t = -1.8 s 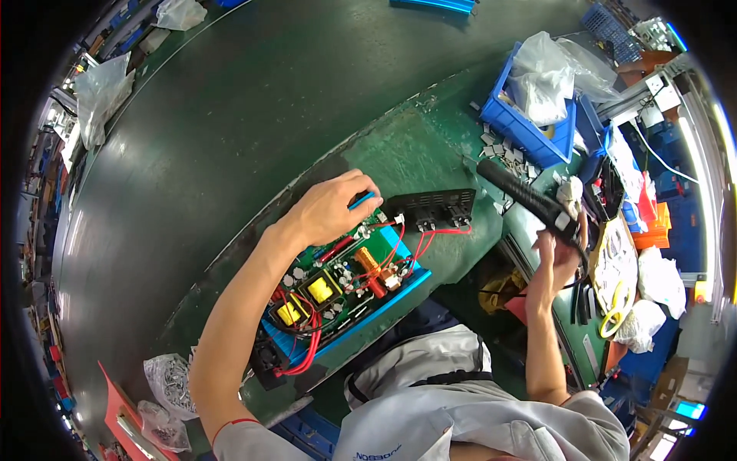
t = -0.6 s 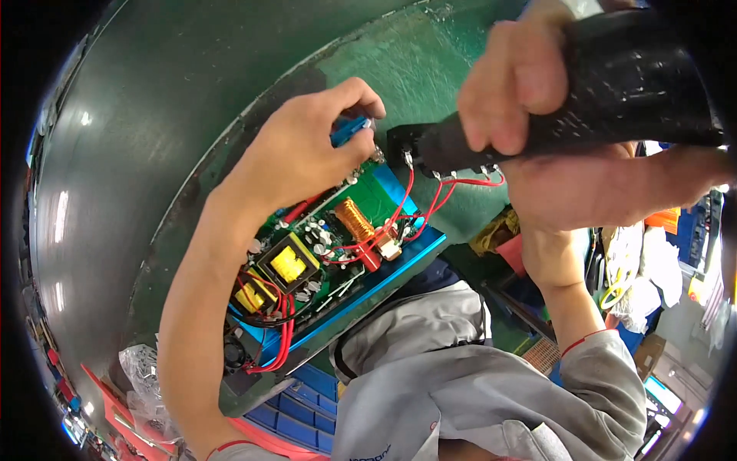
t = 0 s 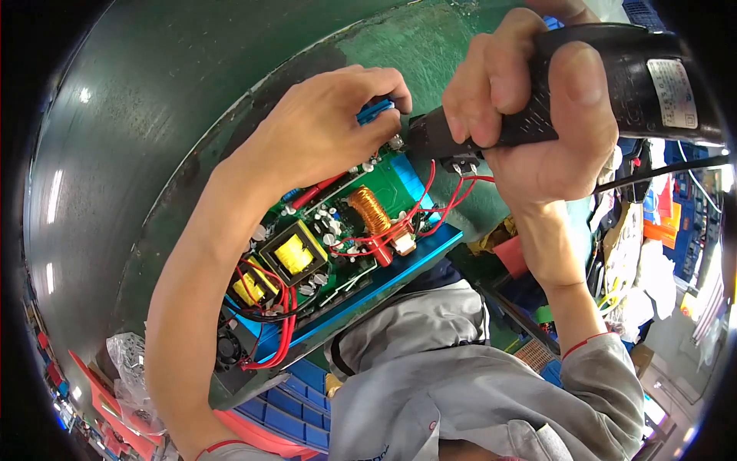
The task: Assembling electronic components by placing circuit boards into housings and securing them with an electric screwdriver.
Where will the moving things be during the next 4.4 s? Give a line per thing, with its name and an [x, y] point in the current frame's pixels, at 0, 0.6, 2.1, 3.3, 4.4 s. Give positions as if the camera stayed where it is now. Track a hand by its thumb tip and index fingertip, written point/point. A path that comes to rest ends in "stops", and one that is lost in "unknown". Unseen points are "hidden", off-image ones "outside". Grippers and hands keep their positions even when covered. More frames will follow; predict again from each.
black electric screwdriver: [553, 98] [646, 133] [534, 136] [614, 91] [565, 115]
blue housing with circuit board and wired black socket panel: [334, 239] [346, 226] [388, 196] [328, 236] [325, 235]
left hand: [388, 120]/[388, 104] [404, 111]/[408, 100] [366, 132]/[381, 104] [369, 119]/[383, 105] [376, 113]/[387, 106]

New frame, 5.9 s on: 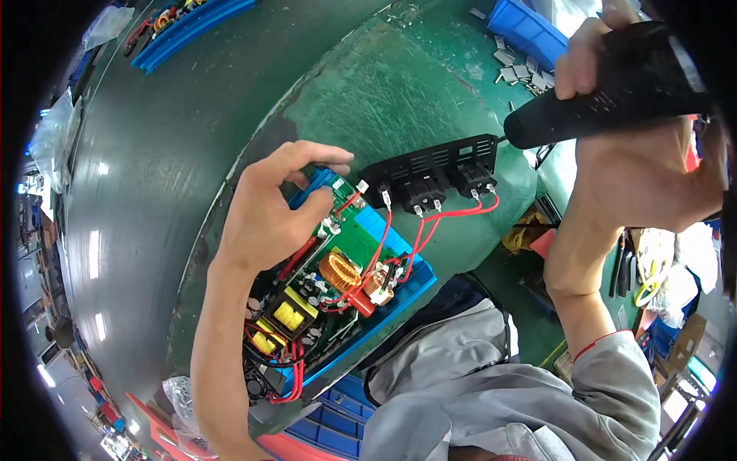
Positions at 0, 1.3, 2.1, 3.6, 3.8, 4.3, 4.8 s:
black electric screwdriver: [605, 90] [655, 186] [511, 132] [504, 147] [560, 155] [625, 170] [466, 157]
blue housing with circuit board and wired black socket panel: [322, 284] [319, 287] [323, 314] [319, 313] [316, 317] [318, 321] [244, 332]
blue housing with circuit board: [187, 25] [397, 6] outside stops
left hand: [318, 193]/[341, 159] [359, 7]/[351, 24] [375, 145]/[372, 154] [381, 148]/[372, 156] [375, 153]/[362, 151] [299, 200]/[289, 198] [164, 281]/[165, 257]

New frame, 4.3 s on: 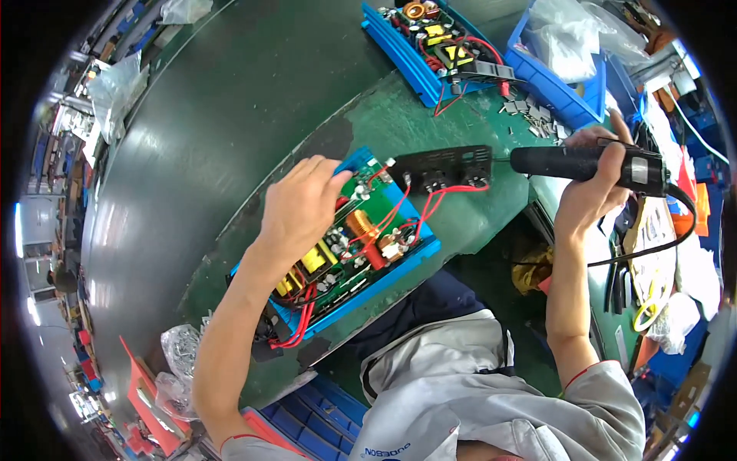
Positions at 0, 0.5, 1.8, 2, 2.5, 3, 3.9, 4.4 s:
black electric screwdriver: [587, 165] [464, 164] [431, 156] stops
blue housing with circuit board and wired black socket panel: [337, 254] [274, 261] [247, 304] [244, 310] [239, 309] [215, 301] [209, 306] [230, 314]
left hand: [339, 178]/[331, 176] [226, 202]/[229, 191] [195, 239]/[228, 220] [196, 239]/[230, 226] [199, 236]/[226, 221] [176, 234]/[197, 234] [191, 222]/[219, 221] [226, 212]/[243, 197]
right hand: [614, 142]/[603, 113] [480, 172]/[459, 160] [263, 272]/[250, 252] [258, 279]/[245, 260] [259, 275]/[252, 250] [211, 278]/[204, 261] [220, 282]/[208, 256] [267, 286]/[250, 260]

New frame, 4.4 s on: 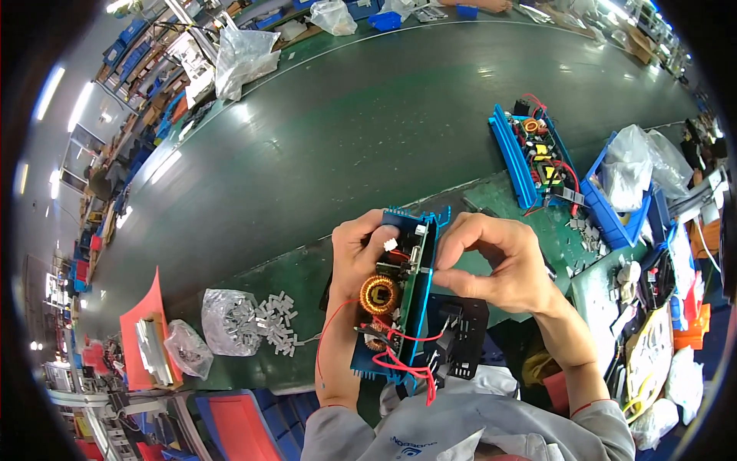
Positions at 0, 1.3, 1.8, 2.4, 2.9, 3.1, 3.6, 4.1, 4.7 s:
right hand: [435, 284]/[442, 264] [443, 283]/[451, 259] [443, 280]/[430, 246] [451, 267]/[427, 265] [444, 282]/[413, 263] [437, 278]/[406, 256] [445, 275]/[418, 265] stops

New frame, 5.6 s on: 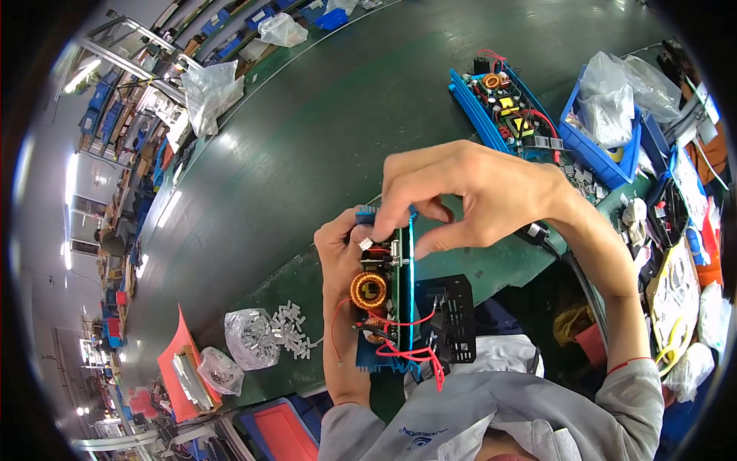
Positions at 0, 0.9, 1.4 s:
blue housing with circuit board and wired black socket panel: [382, 290] [358, 249] [394, 247]
left hand: [366, 222]/[376, 220] [337, 274]/[347, 274] [374, 225]/[382, 222]
right hand: [425, 254]/[382, 237] [453, 229]/[451, 225] [402, 179]/[389, 154]

